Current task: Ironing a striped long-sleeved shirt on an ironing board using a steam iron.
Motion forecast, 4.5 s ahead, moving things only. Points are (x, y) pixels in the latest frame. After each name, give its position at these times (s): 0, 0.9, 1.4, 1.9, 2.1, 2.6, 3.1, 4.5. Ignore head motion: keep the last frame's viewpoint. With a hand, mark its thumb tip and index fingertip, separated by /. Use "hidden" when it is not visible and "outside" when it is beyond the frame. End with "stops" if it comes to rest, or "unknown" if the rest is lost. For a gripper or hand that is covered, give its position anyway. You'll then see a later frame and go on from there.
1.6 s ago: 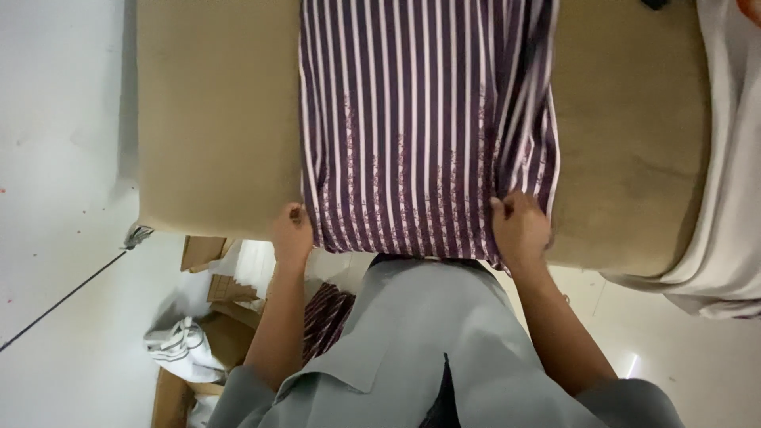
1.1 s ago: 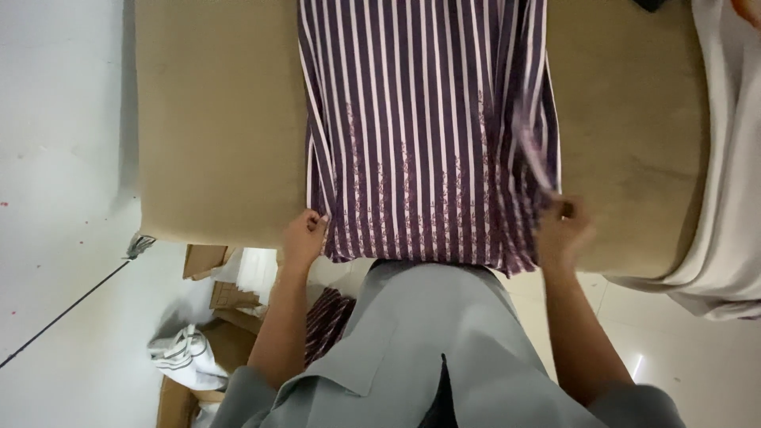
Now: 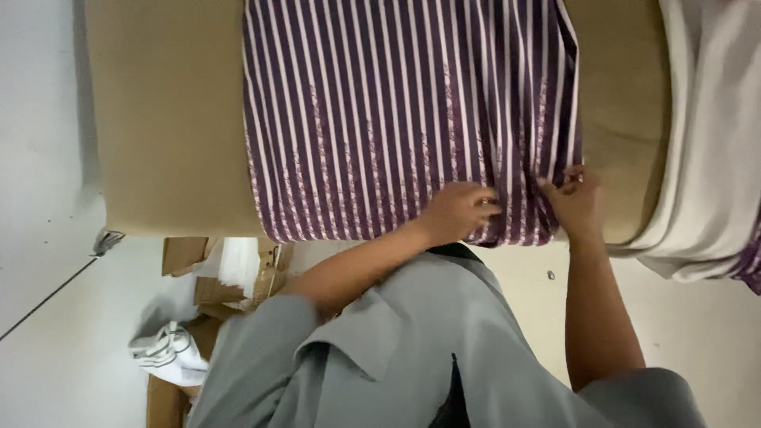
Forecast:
purple and white striped shirt: (413, 119) (413, 135) (411, 135) (418, 108) (425, 111) (430, 111) (442, 121) (439, 136)
left hand: (482, 210)/(490, 205) (464, 213)/(455, 209) (453, 219)/(443, 211) (281, 191)/(281, 185) (256, 201)/(249, 196) (266, 201)/(263, 202) (289, 197)/(282, 198) (280, 186)/(277, 187)
right hand: (546, 182)/(566, 176) (574, 176)/(579, 174) (530, 181)/(552, 180) (606, 173)/(617, 179) (607, 179)/(620, 179) (618, 170)/(619, 163) (626, 165)/(620, 173) unknown

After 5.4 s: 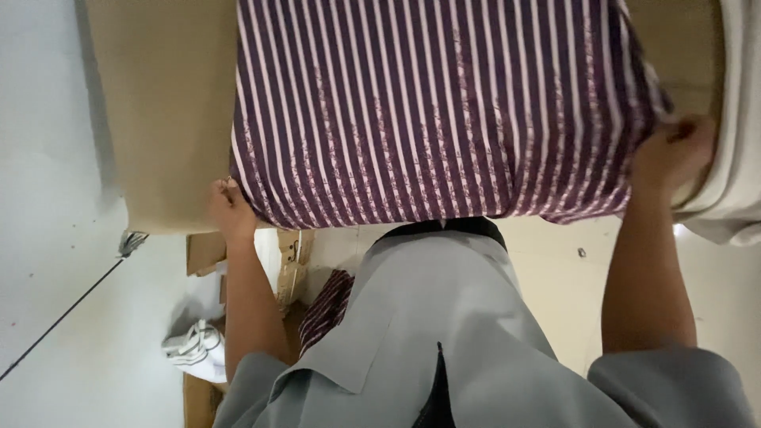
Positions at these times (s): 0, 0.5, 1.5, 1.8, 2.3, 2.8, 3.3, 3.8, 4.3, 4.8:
purple and white striped shirt: (440, 109) (430, 94) (427, 88) (428, 89) (426, 86) (418, 88) (433, 88) (417, 96) (416, 102) (417, 103)
left hand: (227, 183)/(231, 186) (217, 198)/(215, 197) (254, 198)/(254, 201) (243, 203)/(245, 207) (232, 208)/(237, 222) (223, 218)/(228, 221) (240, 211)/(238, 218) (247, 216)/(249, 215) (240, 204)/(239, 207) (237, 205)/(239, 203)
right hand: (676, 130)/(674, 121) (646, 139)/(647, 154) (630, 143)/(636, 149) (648, 145)/(644, 154) (631, 154)/(628, 170) (649, 154)/(654, 171) (636, 162)/(652, 161) (643, 149)/(645, 137) (641, 153)/(626, 123) (641, 157)/(628, 132)

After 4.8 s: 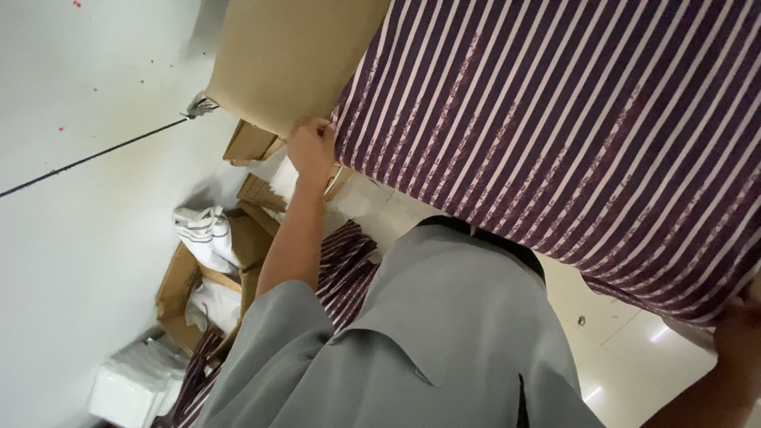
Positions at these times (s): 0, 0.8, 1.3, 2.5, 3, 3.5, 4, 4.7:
purple and white striped shirt: (553, 131) (590, 94) (593, 86) (594, 109) (588, 107) (586, 113) (587, 109) (590, 104)
left hand: (325, 126)/(328, 126) (317, 120)/(317, 136) (323, 127)/(314, 129) (317, 129)/(313, 138) (319, 133)/(298, 139) (308, 132)/(307, 132) (305, 135)/(293, 141) (305, 137)/(299, 144)
right hand: (732, 305)/(734, 275) (731, 301)/(723, 300) (709, 300)/(708, 304) (727, 306)/(712, 305) (697, 298)/(700, 317) (714, 300)/(705, 320) (712, 308)/(704, 317) (723, 310)/(708, 311)

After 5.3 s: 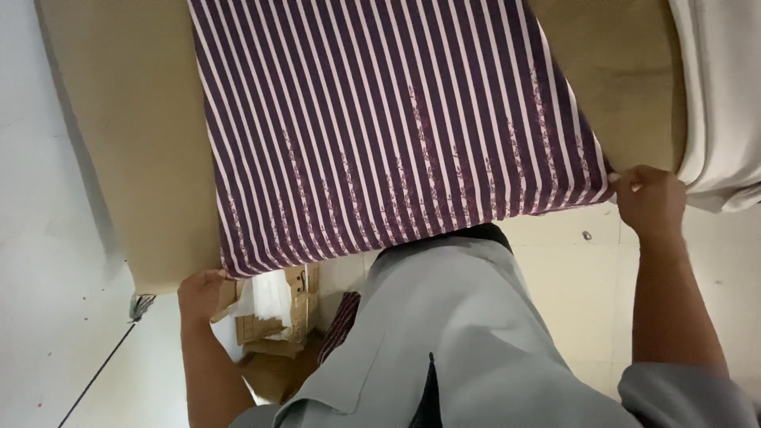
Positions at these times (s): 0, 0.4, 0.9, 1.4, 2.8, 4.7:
purple and white striped shirt: (386, 121) (387, 118) (366, 84) (383, 98) stops
left hand: (221, 274)/(225, 277) (232, 264)/(224, 270) (448, 179)/(443, 138) (449, 182)/(443, 142) (445, 179)/(445, 144) (232, 232)/(208, 226)
right hand: (614, 177)/(619, 185) (625, 174)/(624, 171) (609, 69)/(607, 67) outside outside outside

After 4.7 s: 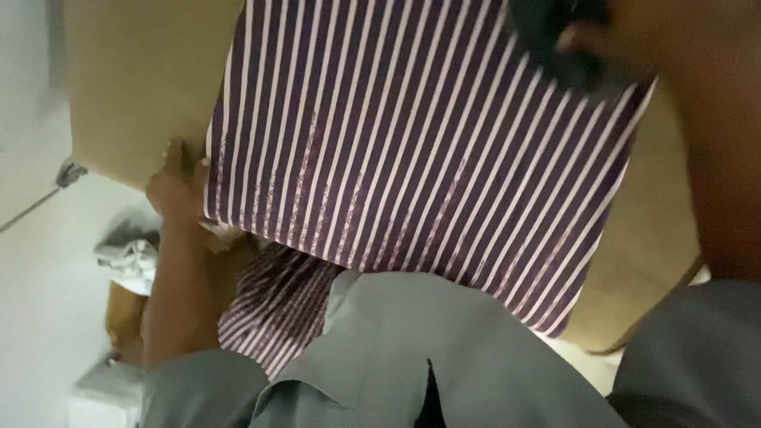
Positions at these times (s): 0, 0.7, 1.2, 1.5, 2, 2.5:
black steam iron: (571, 36) (370, 195) (364, 191) (361, 189) (355, 186) (408, 120)
left hand: (204, 164)/(179, 142) (201, 169)/(159, 131) (204, 161)/(163, 124) (210, 168)/(168, 127) (202, 166)/(162, 130) (194, 165)/(159, 129)
right hand: (555, 80)/(574, 35) (358, 199)/(388, 193) unknown

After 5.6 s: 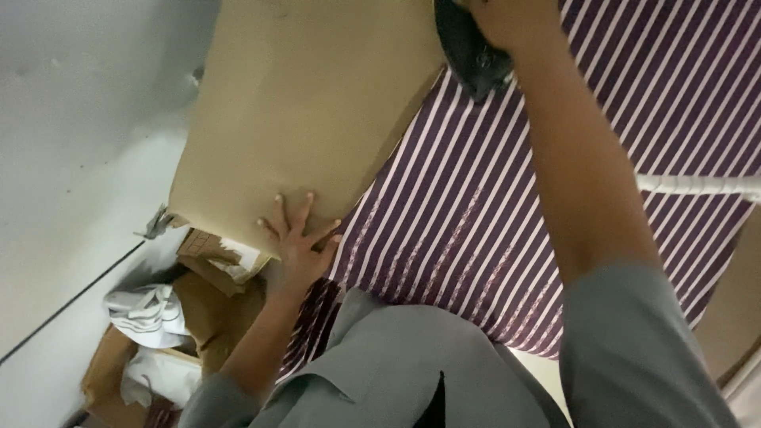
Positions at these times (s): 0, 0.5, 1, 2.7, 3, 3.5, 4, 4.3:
purple and white striped shirt: (559, 166) (559, 166) (559, 166) (453, 163) (469, 161) (484, 157) (640, 64) (568, 45)
black steam iron: hidden (368, 174) (316, 278) outside stops
left hand: (339, 234)/(338, 220) (319, 275)/(269, 255) (380, 319)/(376, 314) (314, 273)/(287, 268) (312, 273)/(299, 261) (365, 317)/(368, 319) (320, 318)/(332, 213) (376, 127)/(372, 84)

